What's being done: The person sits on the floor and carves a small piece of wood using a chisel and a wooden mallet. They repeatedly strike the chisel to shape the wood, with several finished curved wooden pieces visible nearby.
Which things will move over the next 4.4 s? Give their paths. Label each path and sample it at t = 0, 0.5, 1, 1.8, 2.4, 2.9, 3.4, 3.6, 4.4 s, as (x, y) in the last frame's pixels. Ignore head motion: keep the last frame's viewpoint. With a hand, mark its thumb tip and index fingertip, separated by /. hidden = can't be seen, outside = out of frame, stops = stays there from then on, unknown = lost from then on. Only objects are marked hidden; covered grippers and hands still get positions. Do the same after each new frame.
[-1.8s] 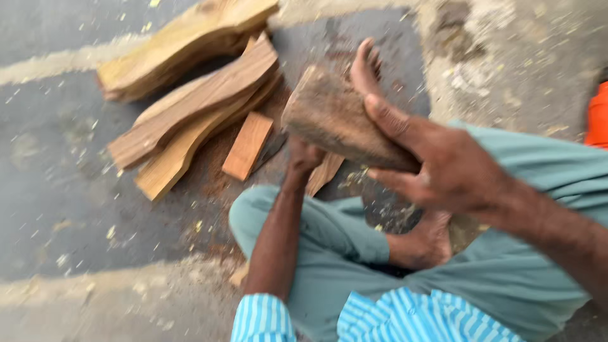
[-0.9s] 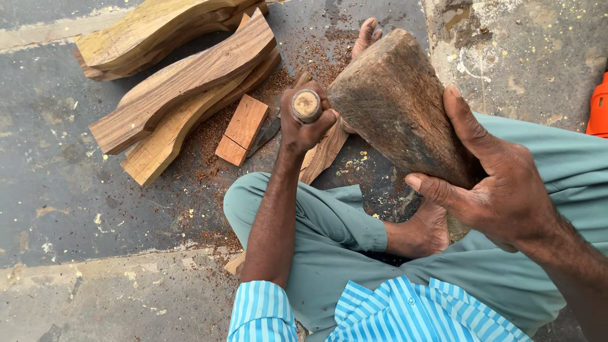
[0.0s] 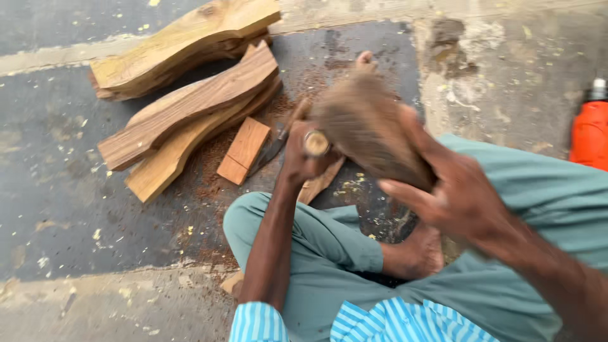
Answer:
wooden mallet: (375, 133) (388, 219) (377, 216) (436, 171) (405, 68) (436, 60) (441, 131) (438, 130) (433, 47)
wide chisel with teal blade: (316, 144) (222, 148) (217, 153) stops
narrow chisel with dark blade: (282, 138) (282, 138) (260, 138) (317, 74) (353, 82) (356, 88) (261, 68) (279, 100) (316, 142)
left hand: (336, 153)/(330, 144) (254, 120)/(235, 119) (293, 116)/(289, 99) (350, 84)/(342, 74) (373, 92)/(367, 75) (373, 103)/(368, 89) (321, 97)/(309, 90) (317, 109)/(310, 112) (338, 154)/(333, 145)
right hand: (389, 190)/(414, 108) (391, 223)/(395, 204) (379, 222)/(385, 202) (434, 204)/(421, 181) (412, 101)/(421, 39) (419, 109)/(436, 28) (426, 159)/(438, 105) (427, 166)/(437, 106) (398, 125)/(409, 61)

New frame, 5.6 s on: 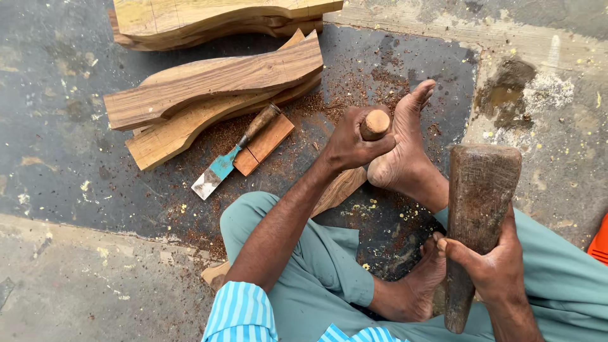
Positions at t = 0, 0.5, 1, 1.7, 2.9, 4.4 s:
wooden mallet: (477, 217) (559, 124) (466, 132) (589, 124) (546, 78) (459, 199)
narrow chisel with dark blade: (373, 126) (401, 111) (396, 123) (405, 119) (397, 116) (311, 158)
left hand: (393, 143)/(383, 137) (420, 130)/(415, 113) (413, 133)/(416, 112) (410, 139)/(409, 124) (399, 137)/(392, 134) (344, 171)/(333, 172)
right hand: (446, 241)/(480, 199) (493, 172)/(546, 113) (474, 166)/(494, 110) (552, 111)/(583, 78) (494, 112)/(549, 53) (439, 225)/(478, 167)

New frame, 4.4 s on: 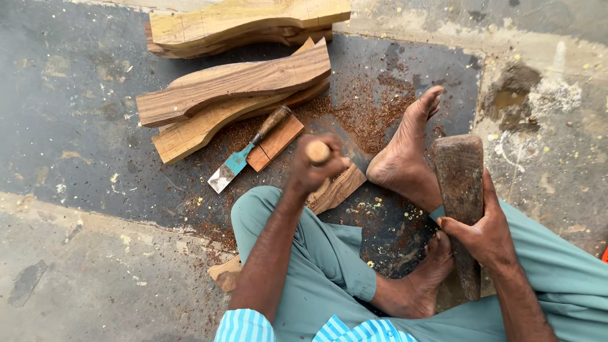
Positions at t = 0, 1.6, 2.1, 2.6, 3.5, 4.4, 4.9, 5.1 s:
wooden mallet: (463, 198) (458, 212) (442, 207) (426, 202) (259, 202) (291, 197) (212, 198) (220, 201)
narrow chisel with dark blade: (318, 154) (306, 206) (323, 112) (266, 186) hidden hidden (301, 201) (307, 188)
left hand: (349, 167)/(338, 168) (310, 222)/(318, 212) (339, 129)/(335, 105) (275, 171)/(269, 171) (347, 170)/(330, 155) (327, 184)/(312, 170) (332, 172)/(324, 167) (322, 174)/(316, 169)
right hand: (442, 222)/(482, 167) (439, 233)/(467, 191) unknown

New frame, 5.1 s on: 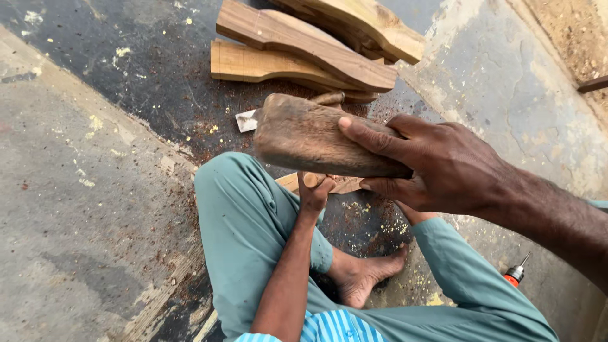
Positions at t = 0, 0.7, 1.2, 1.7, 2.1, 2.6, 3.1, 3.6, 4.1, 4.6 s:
wooden mallet: (328, 141) (309, 164) (334, 172) (304, 173) (467, 154) (447, 240) (446, 241) (528, 211) (464, 175) (429, 217)
narrow chisel with dark blade: (313, 180) hidden hidden hidden (402, 160) (364, 158) (358, 164) (367, 154) (388, 164) (419, 150)
left hand: (332, 174)/(330, 168) (339, 163)/(333, 150) (323, 166)/(314, 149) (333, 170)/(324, 152) (406, 186)/(400, 173) (375, 157)/(368, 157) (371, 164)/(364, 166) (384, 161)/(376, 160) (393, 171)/(387, 164) (409, 164)/(398, 153)
right hand: (369, 197)/(342, 125) (341, 199)/(298, 164) (341, 196)/(296, 170) (342, 201)/(301, 163) (456, 200)/(487, 147) (443, 250)/(444, 239) (440, 254)/(441, 243) (479, 246)/(520, 214) (447, 213)/(481, 181) (421, 226)/(446, 215)

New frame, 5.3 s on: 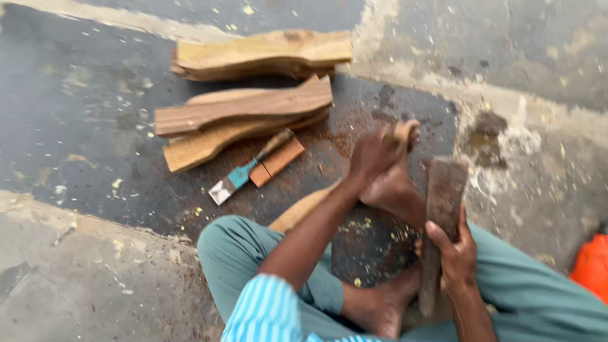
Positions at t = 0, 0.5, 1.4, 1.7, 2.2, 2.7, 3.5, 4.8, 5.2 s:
wooden mallet: (442, 217) (437, 219) (431, 223) (426, 222) (443, 263) (419, 263) (421, 268) (397, 209) (415, 218)
wide chisel with teal blade: (251, 165) (251, 165) (251, 165) (251, 165) (275, 132) (325, 174) (352, 192) (333, 194) (337, 177)
narrow chisel with dark blade: (399, 135) (403, 138) (288, 190) stops
left hand: (408, 145)/(402, 140) (415, 163)/(410, 160) (342, 223)/(322, 191) (321, 210)/(331, 190) (290, 149)/(288, 136) (355, 186)/(345, 182) (373, 202)/(360, 201) (349, 201)/(357, 180) (355, 189)/(348, 185)
right hand: (430, 227)/(458, 200) (424, 231)/(452, 203) (420, 240)/(450, 206) (416, 238)/(443, 203) (423, 291)/(424, 262) (390, 313)/(436, 254) (388, 319)/(441, 256) (394, 259)/(413, 199) (408, 278)/(459, 225)

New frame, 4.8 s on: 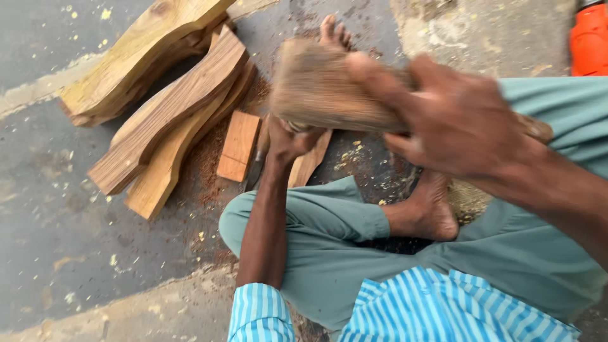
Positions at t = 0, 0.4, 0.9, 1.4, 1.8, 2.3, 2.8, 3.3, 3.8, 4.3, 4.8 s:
wooden mallet: (356, 93) (378, 88) (382, 99) (335, 104) (330, 91) (357, 83) (336, 96) (399, 71) (401, 80) (359, 69) (430, 40)
wide chisel with teal blade: (296, 125) (287, 105) hidden hidden hidden hidden hidden (301, 87) (294, 89) (302, 98) (323, 92)
left hand: (316, 122)/(310, 95) (312, 106)/(303, 107) (338, 100)/(334, 92) (334, 111)/(320, 87) (315, 120)/(311, 107) (334, 115)/(324, 96) (322, 114)/(311, 95) (327, 97)/(313, 69) (317, 93)/(311, 92) (341, 99)/(335, 83) (344, 105)/(338, 85)
right hand: (385, 146)/(361, 68) (408, 153)/(421, 58) (409, 162)/(431, 62) (381, 141)/(349, 75) (374, 146)/(342, 73) (389, 152)/(391, 51) (371, 147)/(334, 71) (416, 144)/(444, 36) (410, 151)/(436, 43) (407, 125)/(401, 42) (405, 130)/(379, 46)

